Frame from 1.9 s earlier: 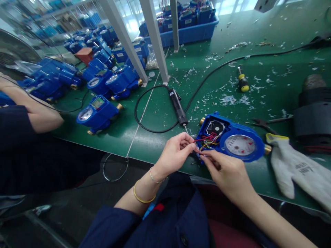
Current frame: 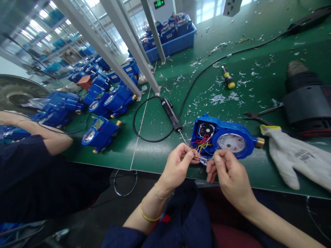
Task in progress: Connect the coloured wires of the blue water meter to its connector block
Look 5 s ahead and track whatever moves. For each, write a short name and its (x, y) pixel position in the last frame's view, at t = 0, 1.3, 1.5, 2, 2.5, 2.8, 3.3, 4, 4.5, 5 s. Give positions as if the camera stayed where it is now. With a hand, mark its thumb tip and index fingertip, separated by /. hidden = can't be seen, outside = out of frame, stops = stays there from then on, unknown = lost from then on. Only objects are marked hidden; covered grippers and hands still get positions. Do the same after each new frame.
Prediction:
left hand: (196, 151)/(195, 156) (194, 151)/(193, 155) (191, 147)/(189, 151) (194, 148)/(191, 153) (199, 156)/(202, 153) (202, 162)/(202, 163) (200, 155)/(200, 163) (201, 152)/(198, 157) (180, 147)/(184, 138) (201, 157)/(200, 159)
right hand: (214, 156)/(212, 161) (211, 152)/(212, 160) (220, 150)/(218, 158) (209, 167)/(212, 160) (204, 163)/(202, 164) (207, 162)/(205, 169) (206, 163)/(206, 168) (205, 158)/(204, 164) stops

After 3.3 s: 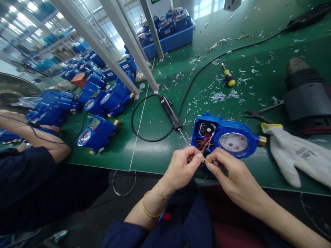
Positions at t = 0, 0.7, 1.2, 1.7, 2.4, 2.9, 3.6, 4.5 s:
left hand: (202, 155)/(202, 163) (203, 152)/(200, 157) (181, 147)/(185, 137) (203, 157)/(202, 159) (206, 156)/(200, 159) (204, 158)/(201, 160) (199, 158)/(198, 161) (202, 161)/(202, 161)
right hand: (208, 163)/(208, 168) (208, 157)/(206, 163) (208, 159)/(206, 164) (208, 157)/(206, 162) (206, 159)/(205, 163) (208, 160)/(204, 163) (224, 167)/(229, 169) (210, 161)/(209, 164)

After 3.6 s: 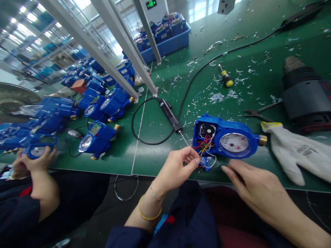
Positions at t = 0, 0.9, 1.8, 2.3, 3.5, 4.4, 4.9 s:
small blue connector block: (206, 163) (207, 163) (203, 156) (203, 157) (205, 159) (206, 162) (207, 161)
left hand: (201, 160)/(200, 162) (204, 163)/(204, 162) (198, 156)/(198, 159) (200, 164)/(200, 163) (205, 166)/(197, 167) (207, 164)/(204, 167) (208, 159)/(205, 162)
right hand: (226, 168)/(231, 170) (211, 162)/(211, 165) (200, 163)/(203, 169) (204, 165)/(204, 170) (207, 166)/(205, 169) (209, 162)/(208, 168) (210, 163)/(212, 168)

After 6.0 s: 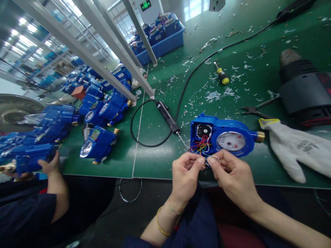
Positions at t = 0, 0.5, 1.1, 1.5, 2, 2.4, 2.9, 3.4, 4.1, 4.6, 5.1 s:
small blue connector block: (206, 165) (209, 162) (209, 168) (208, 170) (209, 163) (207, 161) (204, 162) (208, 162) (215, 167) (211, 165) (207, 162)
left hand: (205, 158)/(204, 161) (209, 166)/(209, 168) (206, 167)/(206, 171) (208, 167)/(206, 172) (207, 166)/(208, 171) (209, 164)/(208, 168) (185, 153)/(185, 153) (217, 176)/(214, 173) (211, 164)/(213, 169) (206, 162)/(207, 167) (197, 151)/(192, 162)
right hand: (208, 159)/(212, 167) (210, 156)/(214, 164) (205, 158)/(211, 165) (205, 160)/(210, 168) (211, 160)/(215, 171) (209, 161)/(212, 167) (211, 162)/(214, 172) (221, 163)/(218, 169) (218, 160)/(220, 169) (214, 159)/(214, 169) (213, 158)/(215, 169)

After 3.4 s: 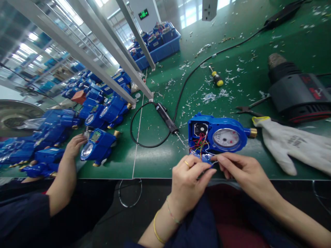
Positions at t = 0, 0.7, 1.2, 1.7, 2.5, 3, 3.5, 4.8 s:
small blue connector block: (206, 159) (211, 163) (208, 161) (205, 159) (206, 159) (209, 162) hidden (200, 159)
left hand: (213, 171)/(211, 169) (208, 160)/(210, 165) (204, 158)/(205, 164) (194, 148)/(190, 159) (195, 152)/(194, 155) (209, 162)/(211, 162) (212, 162)/(210, 163) (188, 153)/(186, 157)
right hand: (217, 158)/(215, 166) (215, 156)/(217, 166) (211, 155)/(212, 166) (210, 154)/(212, 166) (213, 156)/(215, 168) (216, 158)/(213, 165) (214, 160)/(210, 158) (205, 160)/(209, 170)

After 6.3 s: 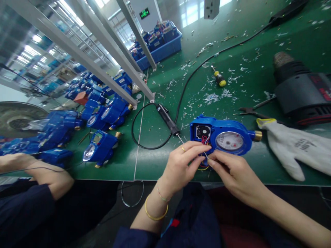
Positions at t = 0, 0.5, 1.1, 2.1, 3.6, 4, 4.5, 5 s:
left hand: (204, 157)/(210, 149) (206, 153)/(205, 157) (207, 153)/(205, 158) (201, 153)/(201, 150) (202, 163)/(203, 164) (199, 161)/(201, 165) (195, 161)/(193, 165) (207, 163)/(205, 162)
right hand: (210, 160)/(208, 167) (208, 157)/(205, 160) (208, 157)/(210, 165) (206, 160)/(205, 165) (208, 165)/(202, 164) (209, 166)/(204, 167) stops

